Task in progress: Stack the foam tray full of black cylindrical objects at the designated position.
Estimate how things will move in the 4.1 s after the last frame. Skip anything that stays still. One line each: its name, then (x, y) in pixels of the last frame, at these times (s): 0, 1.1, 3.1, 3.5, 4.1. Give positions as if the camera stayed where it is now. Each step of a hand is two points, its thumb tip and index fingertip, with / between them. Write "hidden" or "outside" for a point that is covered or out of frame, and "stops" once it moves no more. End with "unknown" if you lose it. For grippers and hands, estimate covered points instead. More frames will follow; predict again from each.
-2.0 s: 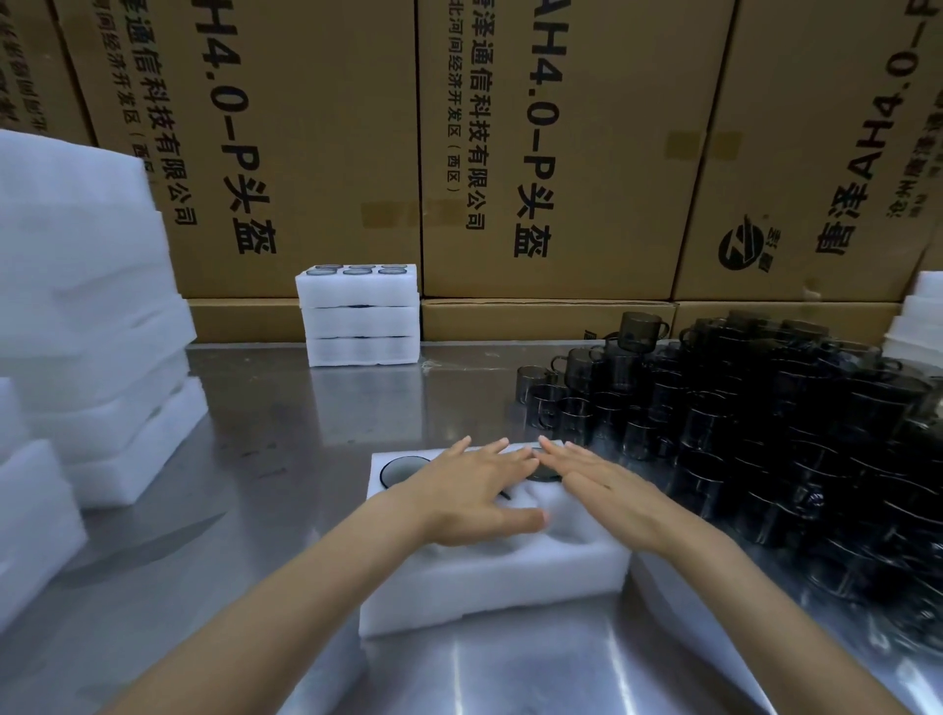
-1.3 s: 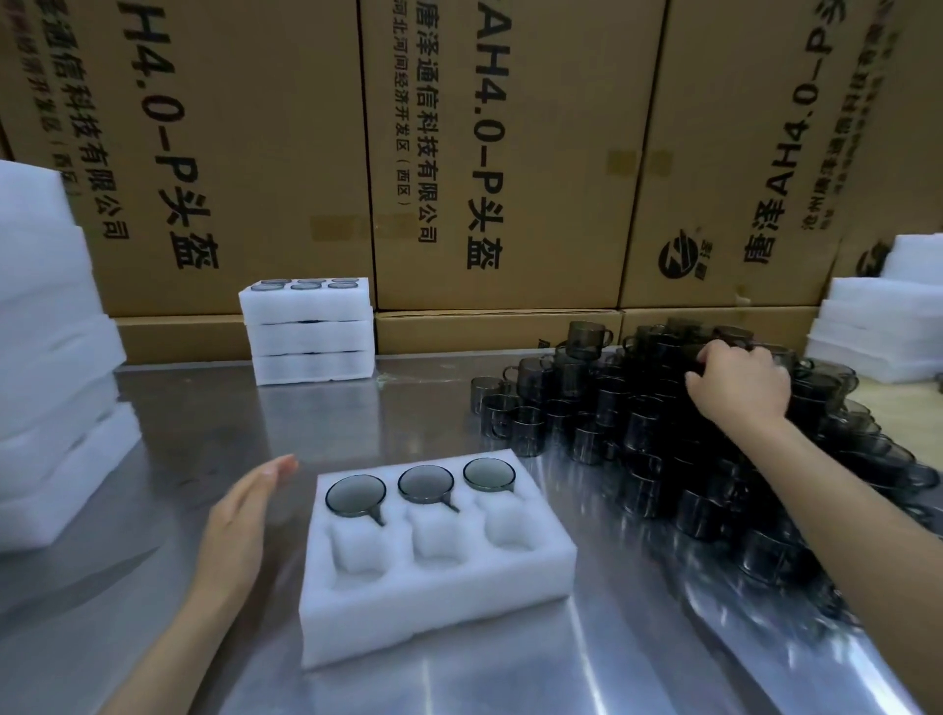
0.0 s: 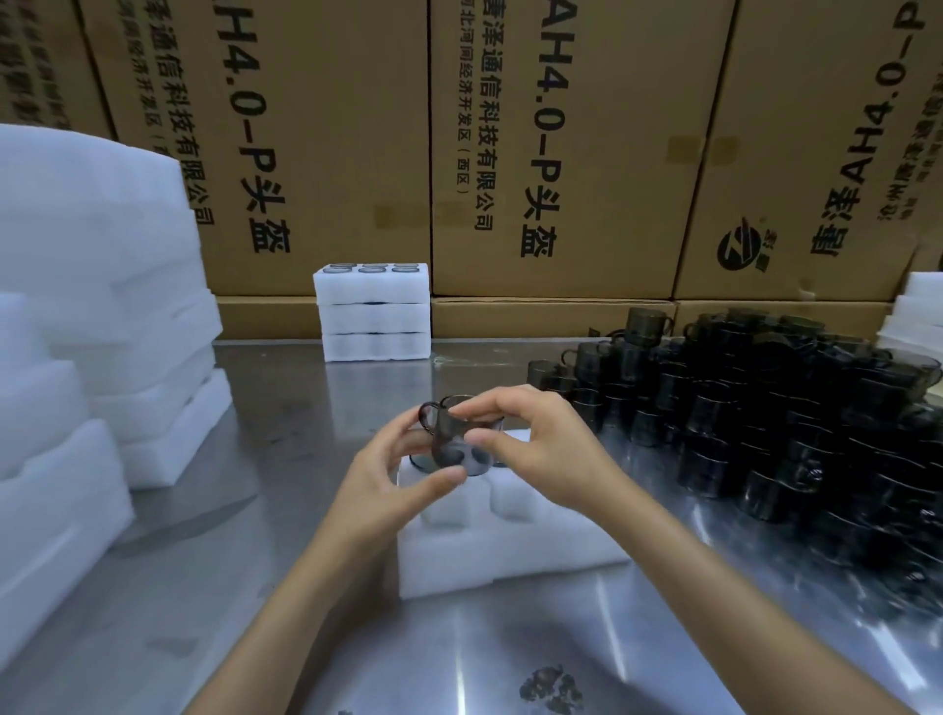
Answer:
black translucent cup: (457, 431) (438, 489) (443, 507) stops
black translucent cup: hidden hidden (778, 343) (725, 353) (522, 492)
left hand: (473, 480)/(450, 412) (454, 534)/(435, 442) (377, 482)/(381, 448) (374, 487)/(385, 451) (571, 527)/(564, 432)
right hand: (468, 434)/(448, 414) (427, 499)/(420, 485) (799, 355)/(786, 353) (755, 321)/(734, 315) (517, 453)/(494, 456)

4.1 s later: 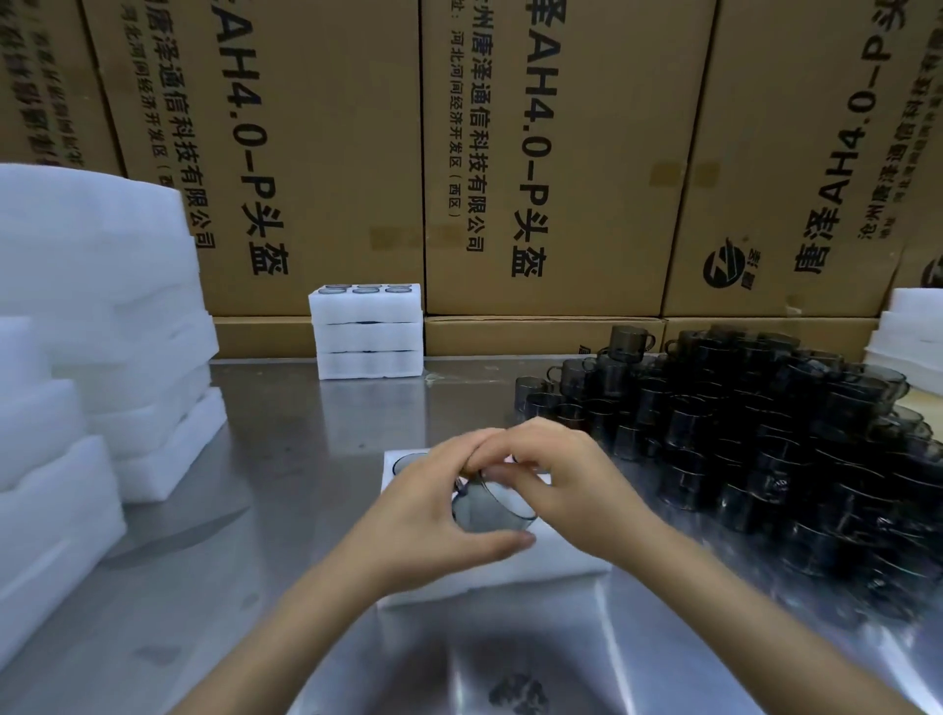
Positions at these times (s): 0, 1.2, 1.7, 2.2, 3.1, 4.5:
black translucent cup: hidden hidden hidden (829, 393) (495, 532) (562, 490)
left hand: (536, 534)/(531, 444) (491, 588)/(488, 471) (456, 531)/(461, 469) (406, 500)/(422, 470) (546, 602)/(536, 467) (571, 563)/(551, 439)
right hand: (488, 464)/(465, 467) (502, 535)/(482, 473) (545, 484)/(528, 455) (808, 410)/(827, 393) (518, 559)/(501, 557) (574, 520)/(559, 456)

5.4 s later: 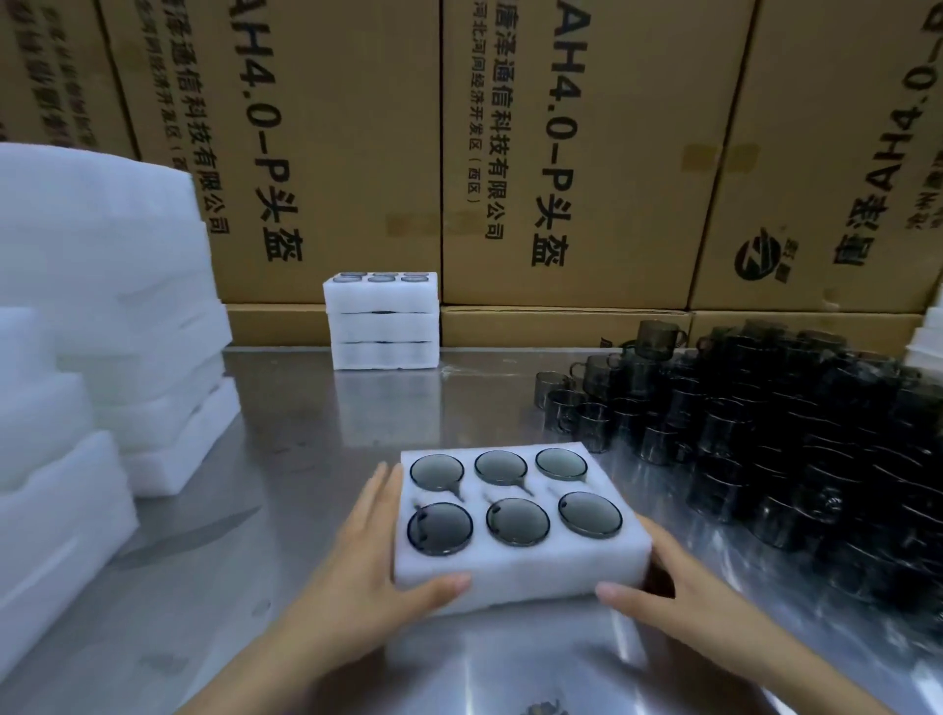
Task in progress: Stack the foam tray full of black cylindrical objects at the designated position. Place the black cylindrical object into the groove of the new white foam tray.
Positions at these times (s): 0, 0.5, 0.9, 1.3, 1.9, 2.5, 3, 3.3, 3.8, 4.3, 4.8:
white foam tray: (519, 528) (430, 383) (374, 248) (379, 260) stops
white foam tray: (22, 346) (22, 346) (22, 346) (22, 346) (22, 346) (22, 346) (22, 346) (22, 346) outside (556, 558) (521, 555)
black translucent cup: (561, 463) (468, 338) (403, 224) (406, 241) (406, 245) (409, 235) hidden hidden hidden hidden hidden
black translucent cup: (439, 528) (365, 379) (330, 233) (344, 245) (345, 248) (342, 240) hidden hidden hidden hidden hidden
black translucent cup: (517, 520) (422, 371) (369, 232) (375, 245) (376, 248) (377, 240) hidden hidden hidden hidden hidden
black translucent cup: (589, 513) (474, 362) (403, 228) (404, 244) (406, 247) (409, 241) hidden hidden hidden hidden hidden
left hand: (469, 582)/(406, 451) (380, 437)/(372, 375) (341, 261)/(325, 244) (350, 263)/(339, 251) (346, 269)/(329, 259) (367, 411)/(362, 400) (377, 519)/(378, 494) (131, 316)/(71, 273) (33, 344)/(34, 284) (392, 684)/outside (419, 489)/(420, 444)
right hand: (596, 603)/(596, 510) (491, 427)/(494, 375) (422, 260)/(425, 238) (418, 261)/(426, 247) (416, 275)/(431, 252) (439, 419)/(442, 402) (479, 528)/(465, 509) (484, 534)/(468, 524) (487, 544)/(469, 538) (665, 416)/(556, 397) (614, 506)/(591, 485)

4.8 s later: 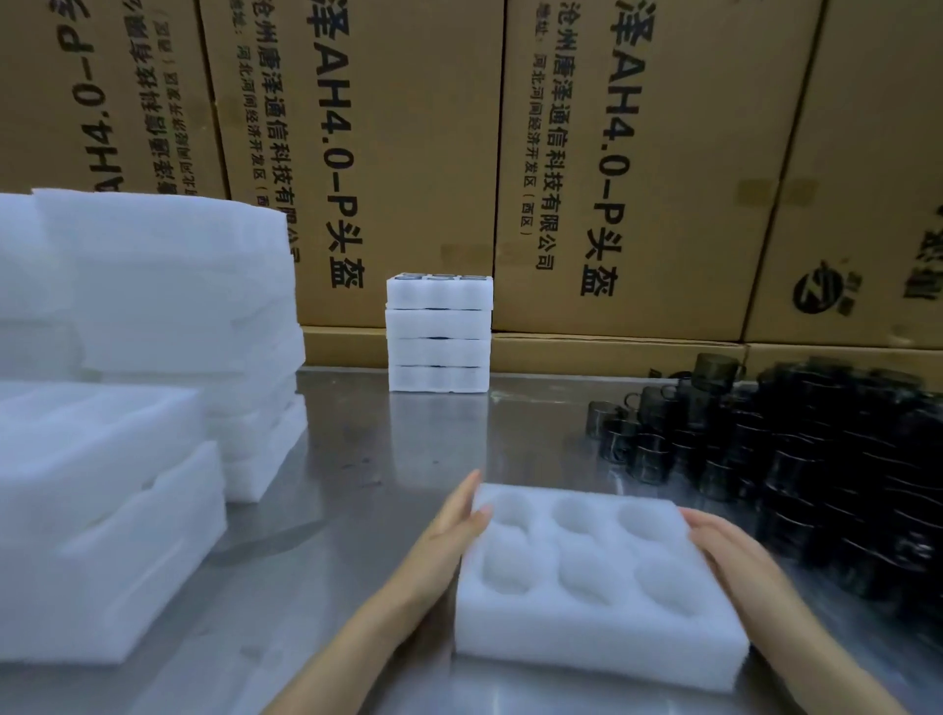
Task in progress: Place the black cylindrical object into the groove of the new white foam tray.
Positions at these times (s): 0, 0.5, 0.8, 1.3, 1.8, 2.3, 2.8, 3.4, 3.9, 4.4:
black translucent cup: (651, 460) (657, 463) (641, 467) (631, 446) (517, 499) (510, 498) stops
left hand: (493, 510)/(492, 467) (491, 499)/(480, 465) (498, 512)/(492, 481) (499, 506)/(493, 481) (482, 508)/(500, 474) (483, 500)/(501, 478) (489, 500)/(507, 476) (466, 536)/(497, 484) (460, 477)/(475, 460) (458, 481)/(476, 477)
right hand: (685, 540)/(660, 517) (654, 458)/(657, 433) (626, 456)/(640, 448) (621, 431)/(640, 455) (493, 478)/(515, 500) (471, 498)/(498, 448) (471, 508)/(490, 449) (536, 524)/(511, 491) (624, 446)/(616, 418) (804, 399)/(814, 379)

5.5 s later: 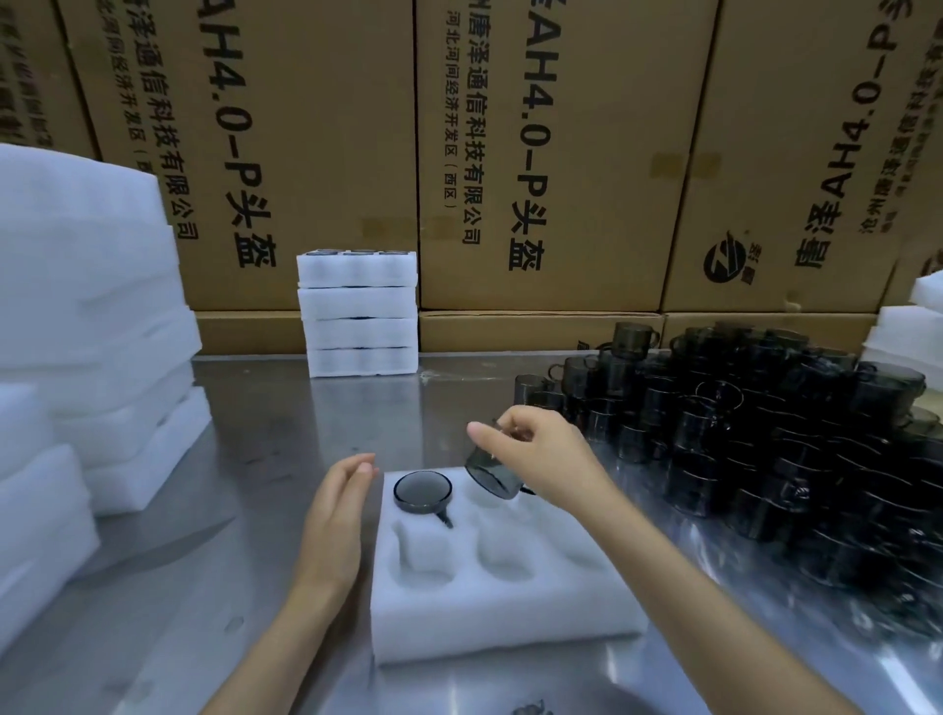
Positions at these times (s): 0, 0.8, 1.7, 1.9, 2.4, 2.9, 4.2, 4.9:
black translucent cup: (498, 466) (486, 474) (486, 480) (488, 481) (499, 485) stops
black translucent cup: hidden hidden hidden hidden hidden (787, 357) (533, 434) (556, 465)
left hand: (369, 461)/(381, 458) (374, 469)/(393, 461) (482, 509)/(503, 474) (485, 514)/(503, 475) (346, 465)/(371, 450) (362, 472)/(388, 465) (547, 469)/(531, 407) (530, 487)/(544, 417)
right hand: (469, 422)/(499, 452) (441, 461)/(497, 462) (516, 499)/(482, 477) (514, 502)/(482, 477) (668, 366)/(670, 347) (763, 386)/(800, 363) (550, 438)/(550, 441) (549, 474)/(554, 417)

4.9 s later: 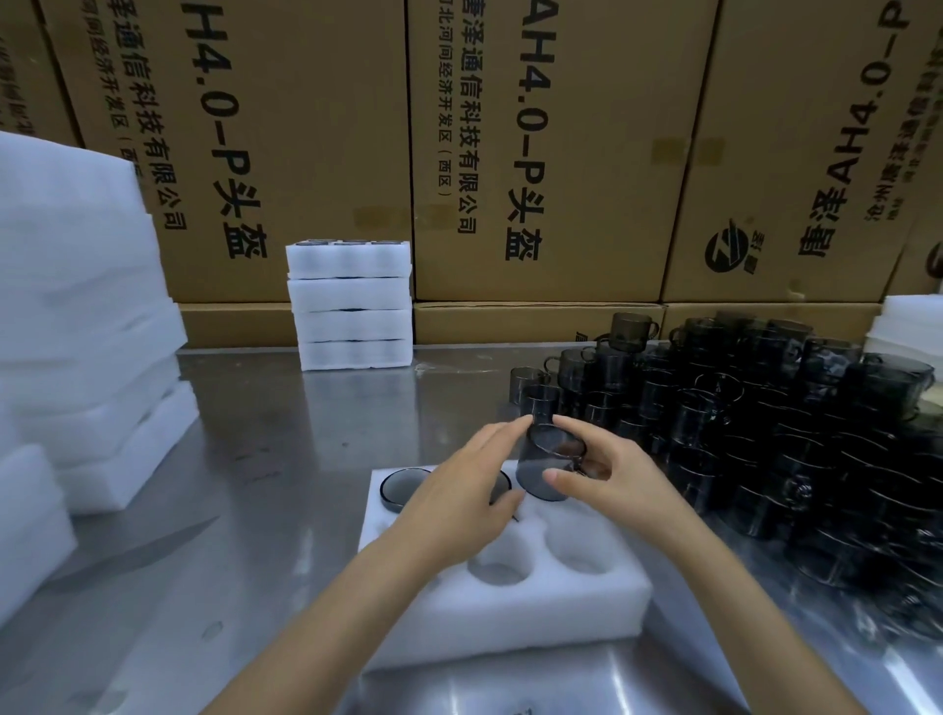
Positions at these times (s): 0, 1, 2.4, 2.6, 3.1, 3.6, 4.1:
black translucent cup: (550, 461) (554, 480) stops
black translucent cup: hidden hidden (833, 364) (819, 360) (658, 366) (446, 497) (410, 530)
left hand: (522, 485)/(537, 412) (529, 539)/(546, 472) (370, 472)/(394, 467) (369, 472)/(392, 470) (380, 473)/(388, 451) (467, 550)/(454, 439) (415, 603)/(397, 476)
right hand: (542, 472)/(547, 412) (581, 513)/(539, 472) (804, 379)/(839, 366) (810, 383)/(841, 356) (682, 368)/(659, 339) (440, 488)/(425, 448) (365, 550)/(381, 489)

